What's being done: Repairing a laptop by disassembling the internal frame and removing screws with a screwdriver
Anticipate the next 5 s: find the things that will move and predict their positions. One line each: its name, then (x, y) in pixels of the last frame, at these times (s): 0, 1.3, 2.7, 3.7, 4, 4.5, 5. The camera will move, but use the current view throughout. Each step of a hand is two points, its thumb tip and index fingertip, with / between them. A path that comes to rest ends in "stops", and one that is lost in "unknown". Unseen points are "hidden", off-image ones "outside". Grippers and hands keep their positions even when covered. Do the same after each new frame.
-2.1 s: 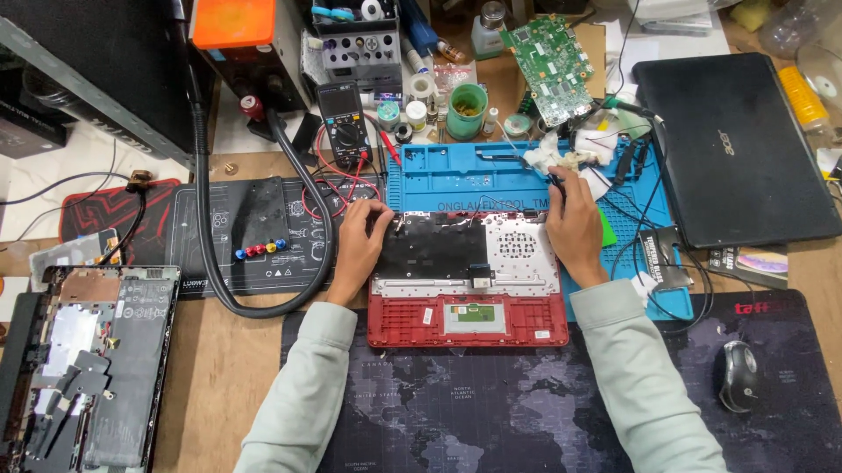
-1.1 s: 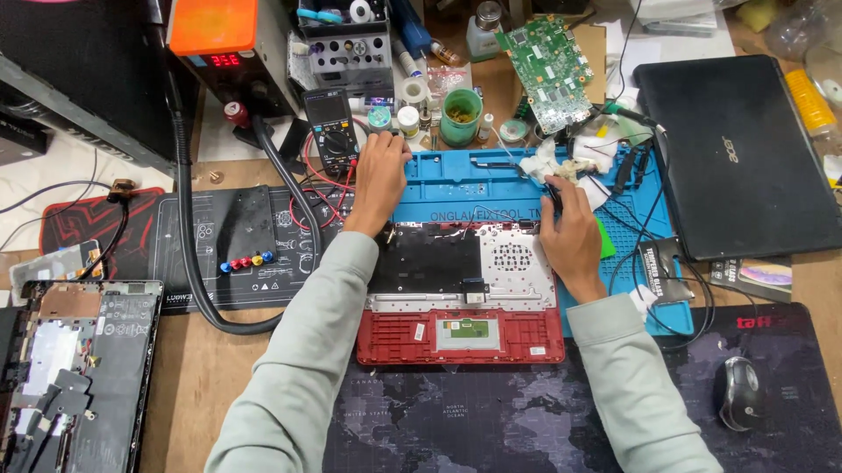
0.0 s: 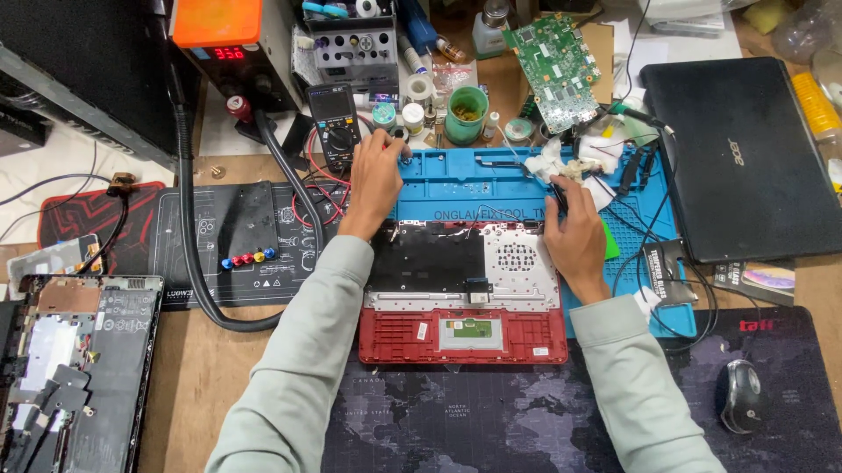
dark blue precision screwdriver: (556, 194) (558, 197) (556, 197) (565, 259) (570, 251) (565, 249) (564, 255)
left hand: (396, 158)/(406, 160) (404, 201)/(416, 198) (375, 230)/(389, 220) (375, 275)/(386, 251) (373, 277)/(388, 249) (374, 272)/(389, 245) (373, 274)/(383, 251)
right hand: (551, 199)/(552, 178) (551, 200)/(553, 179) (551, 202)/(550, 181) (548, 263)/(557, 269) (548, 254)/(556, 262) (544, 254)/(556, 265) (543, 260)/(556, 273)

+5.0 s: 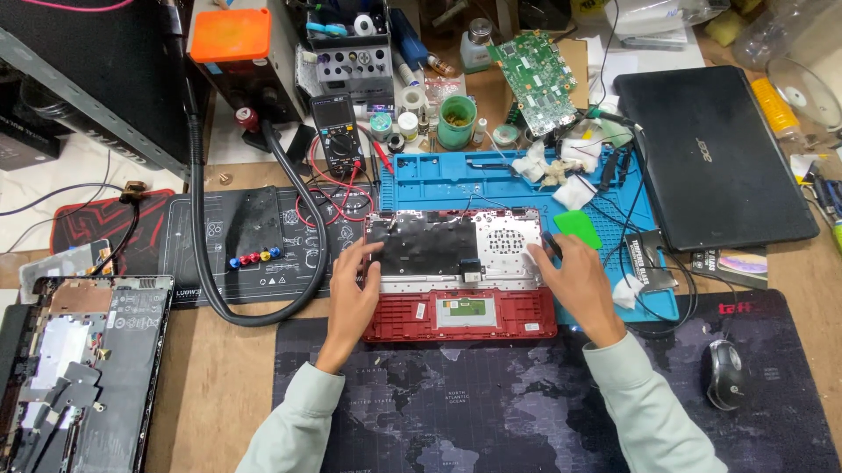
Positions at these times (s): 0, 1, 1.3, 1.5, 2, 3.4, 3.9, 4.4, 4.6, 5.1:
dark blue precision screwdriver: (551, 244) (557, 228) (556, 209) (557, 214) (528, 230) (516, 237) (516, 237) (514, 237) (505, 232) (429, 176)
left hand: (374, 266)/(383, 244) (370, 257)/(379, 242) (369, 256)/(379, 240) (368, 255)/(378, 239) (358, 236)/(370, 247) (377, 206)/(357, 228) (378, 208)/(355, 233) (375, 208)/(352, 234) (368, 200)/(351, 231) (365, 198)/(359, 226)
right hand: (532, 250)/(546, 262) (544, 225)/(551, 232) (552, 216)/(536, 210) (547, 220)/(541, 196) (522, 231)/(526, 221) (508, 238)/(511, 232) (508, 239)/(512, 232) (505, 238)/(510, 232) (498, 233)/(501, 227) (432, 181)/(433, 163)

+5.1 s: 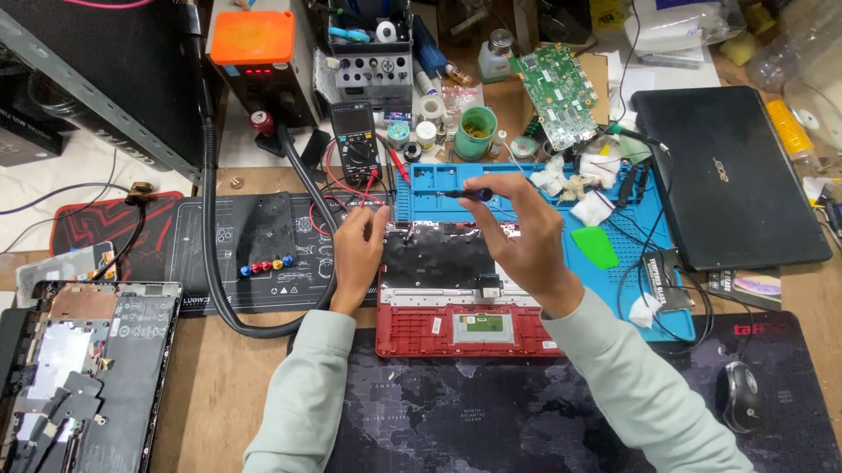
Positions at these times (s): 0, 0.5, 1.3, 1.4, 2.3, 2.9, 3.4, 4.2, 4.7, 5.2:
dark blue precision screwdriver: (464, 194) (422, 148) (356, 86) (357, 80) (340, 76) hidden hidden hidden hidden hidden
left hand: (384, 209)/(376, 237) (375, 210)/(376, 236) (365, 213)/(369, 237) (364, 213)/(372, 236) (364, 212)/(369, 237) (366, 212)/(369, 238) (371, 211)/(377, 235) (384, 214)/(382, 234) (414, 227)/(407, 224) (466, 231)/(463, 226)
right hand: (467, 199)/(470, 182) (424, 152)/(423, 139) (357, 90)/(357, 72) (357, 83)/(360, 68) (341, 77)/(344, 77) (360, 104)/(331, 85) (377, 173)/(361, 146) (446, 320)/(438, 314) (462, 369)/(444, 372) (489, 363)/(459, 364)

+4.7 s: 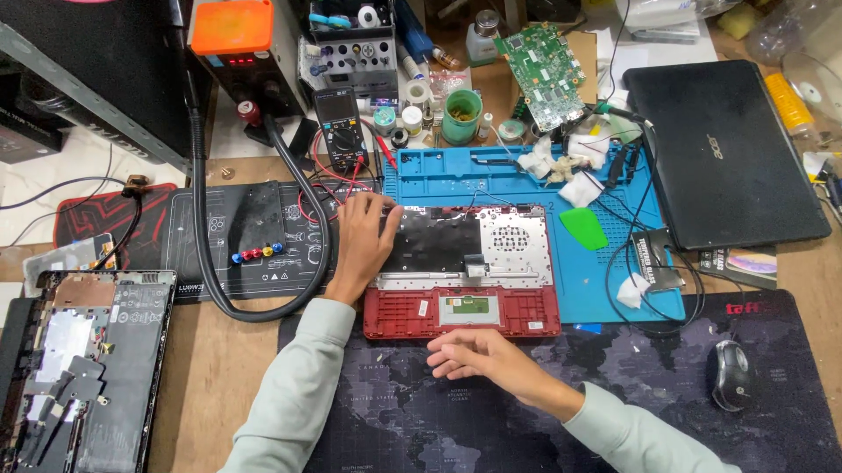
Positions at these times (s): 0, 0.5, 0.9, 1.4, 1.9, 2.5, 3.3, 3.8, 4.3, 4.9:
red laptop keyboard frame: (462, 272) (462, 272) (462, 272) (462, 272) (462, 272) (462, 272) (462, 265) (461, 243) stops
left hand: (398, 211)/(393, 208) (451, 213)/(449, 210) (405, 254)/(401, 239) (384, 290)/(382, 274) (379, 283)/(381, 268) (360, 268)/(368, 262) (320, 264)/(354, 250) stops
right hand: (442, 347)/(427, 351) (470, 342)/(443, 344) (524, 322)/(512, 299) (545, 307)/(549, 274) (539, 308)/(551, 288) (492, 341)/(498, 301) (498, 323)/(502, 309) (513, 269)/(513, 267) (515, 264)/(514, 261) (512, 277)/(514, 274)

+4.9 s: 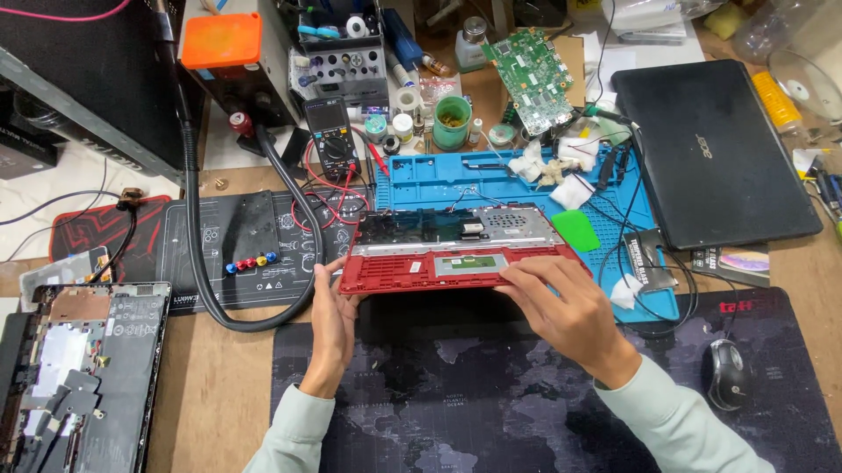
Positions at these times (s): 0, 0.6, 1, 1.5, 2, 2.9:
red laptop keyboard frame: (455, 248) (455, 248) (457, 252) (456, 268) stops
left hand: (313, 269)/(346, 256) (315, 268)/(347, 256) (316, 267)/(349, 256) (329, 260)/(346, 252) (351, 248)/(356, 237) (368, 206)/(368, 193)
right hand: (503, 280)/(505, 276) (504, 280)/(506, 276) (503, 287)/(503, 281) (489, 330)/(494, 318) (483, 336)/(491, 322) (528, 212)/(532, 200)

